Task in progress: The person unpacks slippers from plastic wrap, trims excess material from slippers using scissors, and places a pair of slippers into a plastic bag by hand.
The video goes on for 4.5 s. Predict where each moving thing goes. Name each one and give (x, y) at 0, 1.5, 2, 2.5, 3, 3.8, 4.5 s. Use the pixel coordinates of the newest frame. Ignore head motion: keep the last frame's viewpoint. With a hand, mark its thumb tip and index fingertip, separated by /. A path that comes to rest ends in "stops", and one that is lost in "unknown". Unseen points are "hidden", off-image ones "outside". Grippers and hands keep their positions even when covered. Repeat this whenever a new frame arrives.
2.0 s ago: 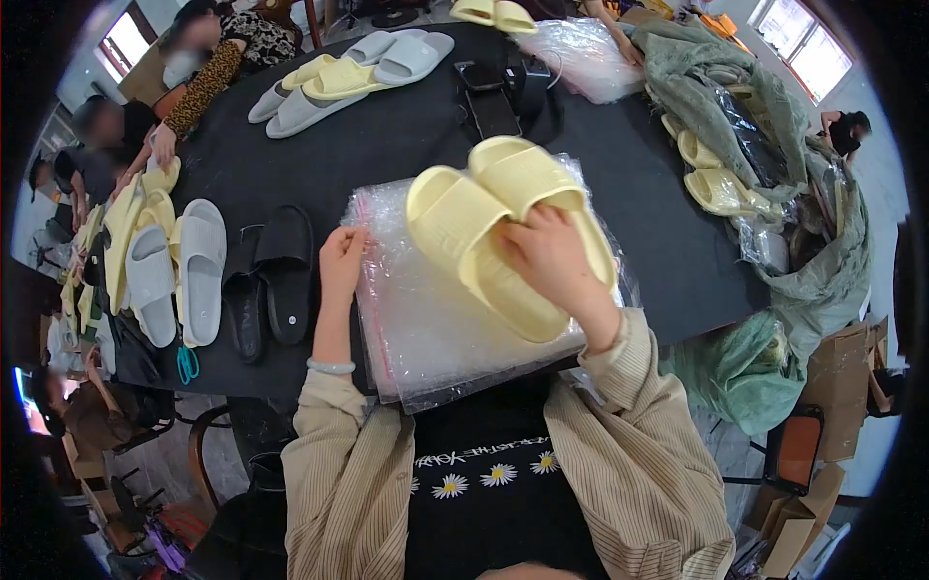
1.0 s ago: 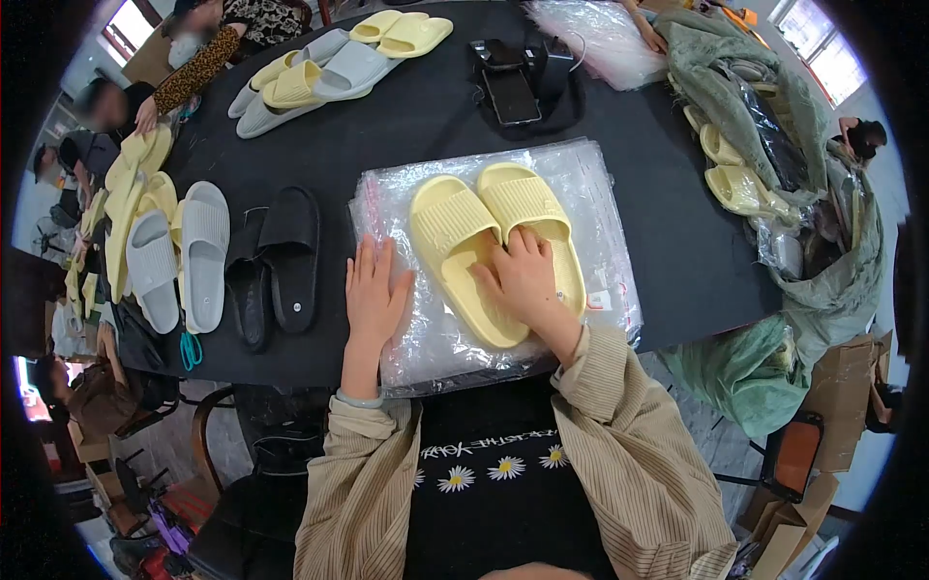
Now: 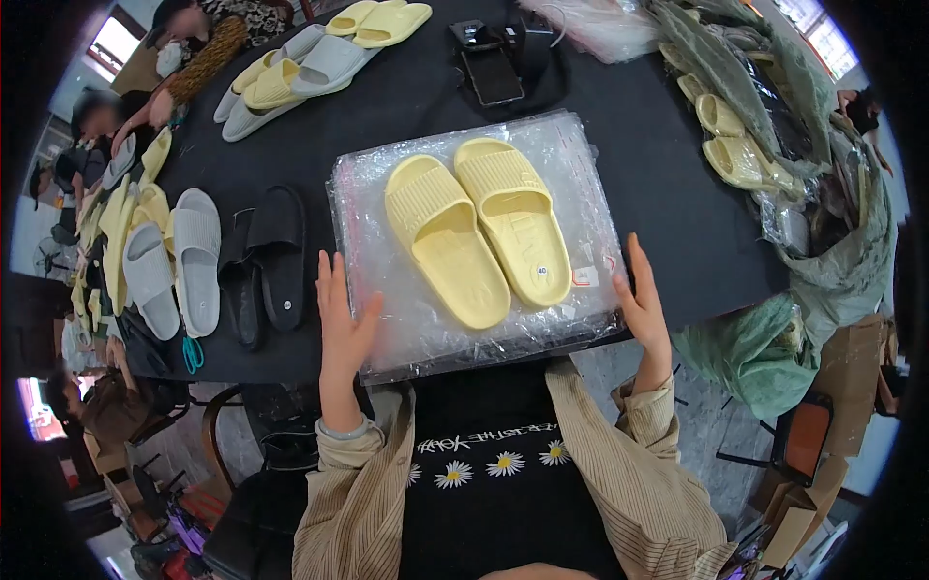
pair of yellow slippers: (479, 229) (253, 224) stops
left hand: (373, 293)/(339, 255) (254, 208)/(251, 199) (343, 284)/(327, 252) (371, 316)/(346, 276) (317, 275)/(320, 257) (350, 264)/(316, 236) (357, 267)/(338, 245)
right hand: (616, 277)/(629, 239) (595, 286)/(574, 275) (647, 263)/(641, 238) (629, 263)/(625, 236) (609, 248)/(620, 211) (674, 204)/(688, 197) (702, 153)/(696, 136)

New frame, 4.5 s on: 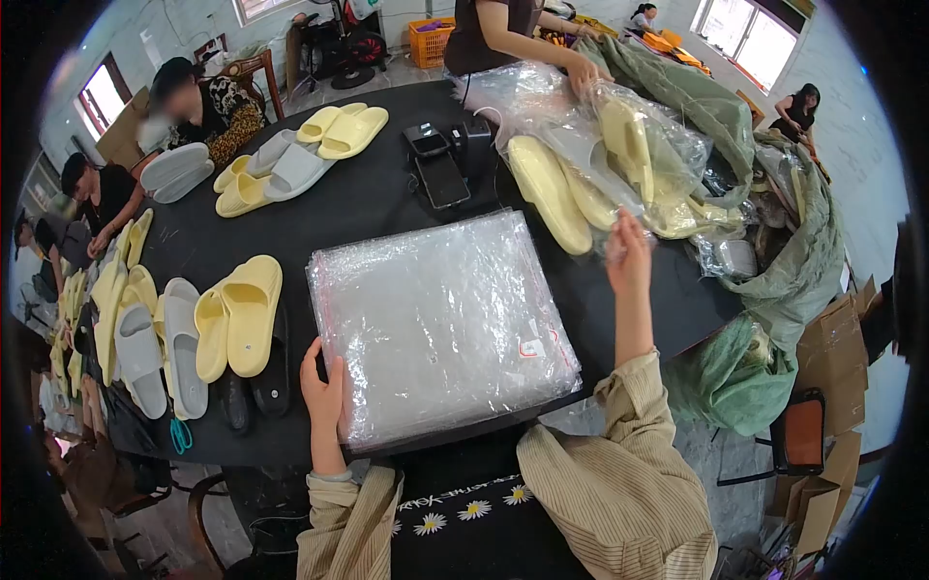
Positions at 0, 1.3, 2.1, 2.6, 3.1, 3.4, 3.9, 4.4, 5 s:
pair of yellow slippers: (563, 193) (351, 378) (493, 319) (447, 315) (449, 315) (455, 314) (393, 335) (276, 354) (211, 271)
clear plastic slipper bag: (570, 196) (352, 386) (490, 324) (444, 323) (451, 324) (448, 324) (443, 320) (427, 332) (429, 330)
left hand: (337, 359)/(319, 341) (342, 362)/(331, 338) (337, 359)/(328, 338) (309, 363)/(304, 345) (380, 371)/(382, 341) (446, 329)/(459, 300) (378, 343)/(391, 319) (258, 364)/(259, 342) (197, 249)/(190, 259)
right hand: (626, 220)/(619, 206) (362, 396)/(281, 338) (569, 297)/(569, 273) (522, 289)/(525, 266) (530, 288)/(526, 272) (525, 296)/(521, 276) (532, 294)/(534, 268) (532, 292)/(531, 268) unknown

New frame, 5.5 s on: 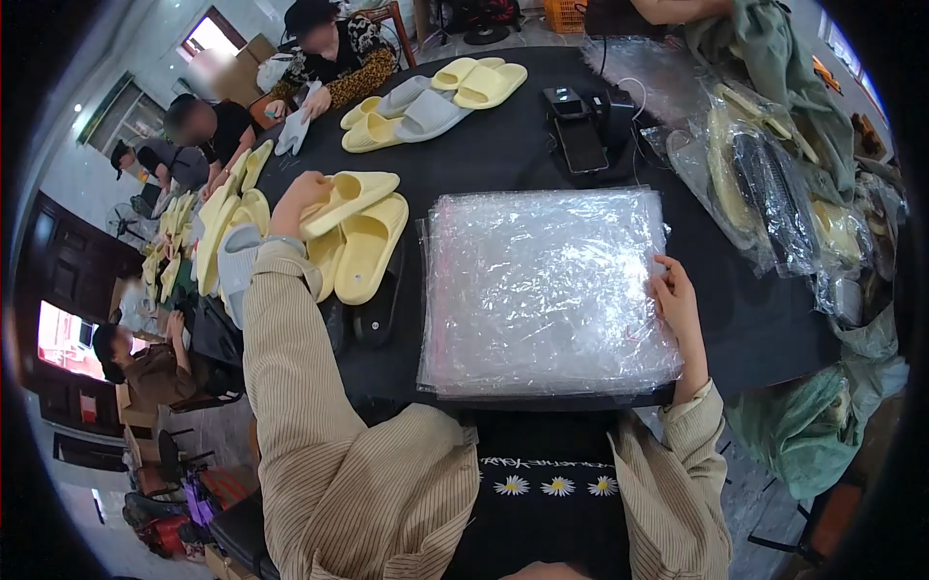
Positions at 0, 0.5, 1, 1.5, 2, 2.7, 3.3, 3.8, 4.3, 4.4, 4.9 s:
left hand: (333, 185)/(325, 186) (364, 222)/(357, 207) (426, 285)/(415, 255) (414, 263)/(402, 228) (404, 272)/(399, 226) (426, 336)/(420, 304) (492, 361)/(483, 320) (529, 365)/(529, 324) (537, 372)/(531, 326) stops
right hand: (654, 279)/(653, 260) (653, 280)/(653, 260) (654, 278)/(651, 259) (654, 279)/(651, 259) (653, 279)/(652, 259) (658, 272)/(656, 254) (664, 282)/(666, 257) (676, 328)/(690, 292) (665, 346)/(674, 314) (675, 331)/(682, 295) (604, 275)/(603, 240)

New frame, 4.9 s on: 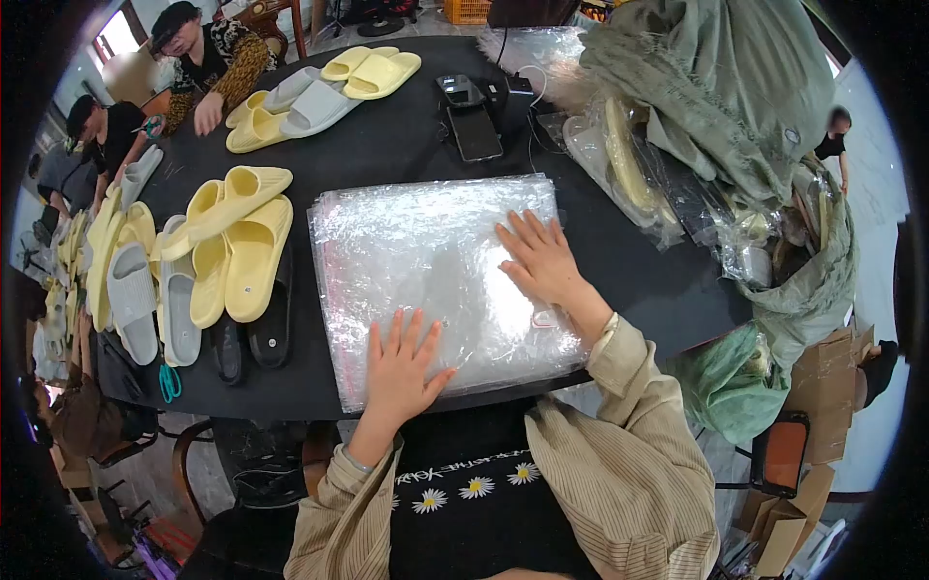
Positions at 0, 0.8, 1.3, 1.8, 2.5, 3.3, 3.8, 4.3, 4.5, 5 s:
teal-handled scissors: (168, 380) (168, 380) (168, 380) (168, 380) (168, 380) (169, 371) (169, 394) (145, 395) (141, 401) (117, 352)
grey slipper: (133, 300) (133, 300) (133, 300) (133, 300) (133, 300) (133, 300) (132, 314) (141, 319) stops

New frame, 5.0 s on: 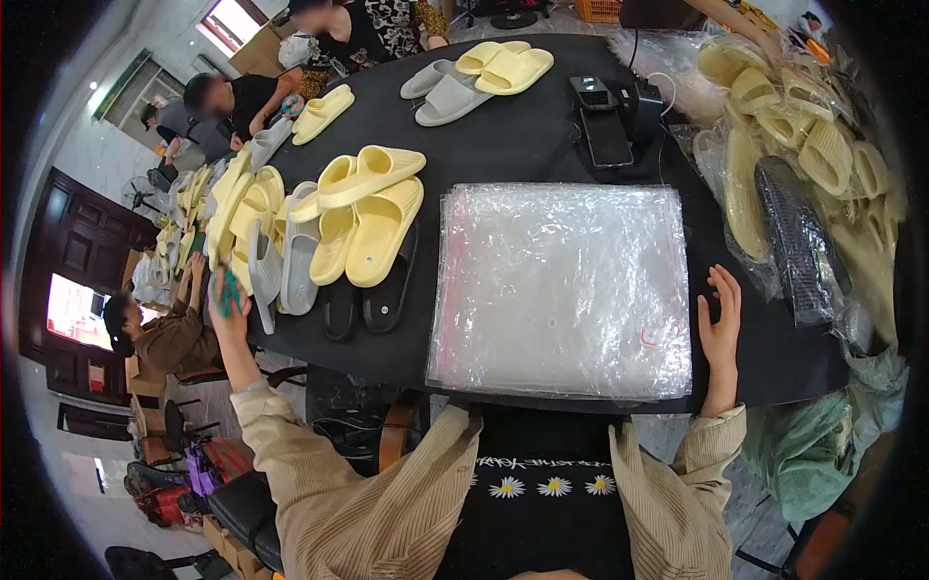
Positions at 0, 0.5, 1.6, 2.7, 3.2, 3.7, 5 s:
teal-handled scissors: (228, 291) (325, 177) hidden (329, 253) (334, 244) (325, 258) (343, 312)
left hand: (218, 275)/(225, 265) (320, 170)/(324, 161) (338, 157)/(337, 158) (318, 254)/(320, 239) (324, 238)/(324, 240) (315, 264)/(316, 245) (333, 296)/(350, 281)

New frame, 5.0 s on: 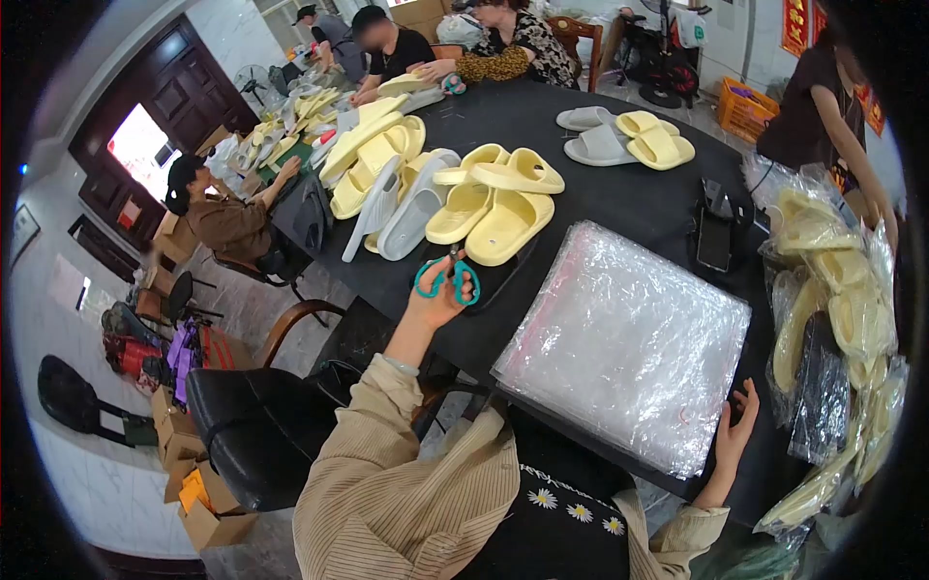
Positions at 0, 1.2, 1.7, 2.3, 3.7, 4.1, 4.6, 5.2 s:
pair of yellow slippers: (502, 171) (502, 171) (502, 171) (502, 171) (502, 171) (502, 171) (517, 173) (545, 132)
teal-handled scissors: (449, 275) (442, 286) (441, 286) (367, 276) (376, 269) (376, 269) hidden hidden
grey slipper: (373, 207) (373, 207) (373, 207) (373, 207) (377, 155) (399, 177) (421, 166) (421, 166)
left hand: (447, 258)/(466, 252) (454, 268)/(458, 275) (458, 271)/(453, 268) (373, 282)/(360, 275) (353, 172)/(346, 158) (381, 175)/(375, 157) (483, 192)/(489, 167) (494, 164)/(504, 151)

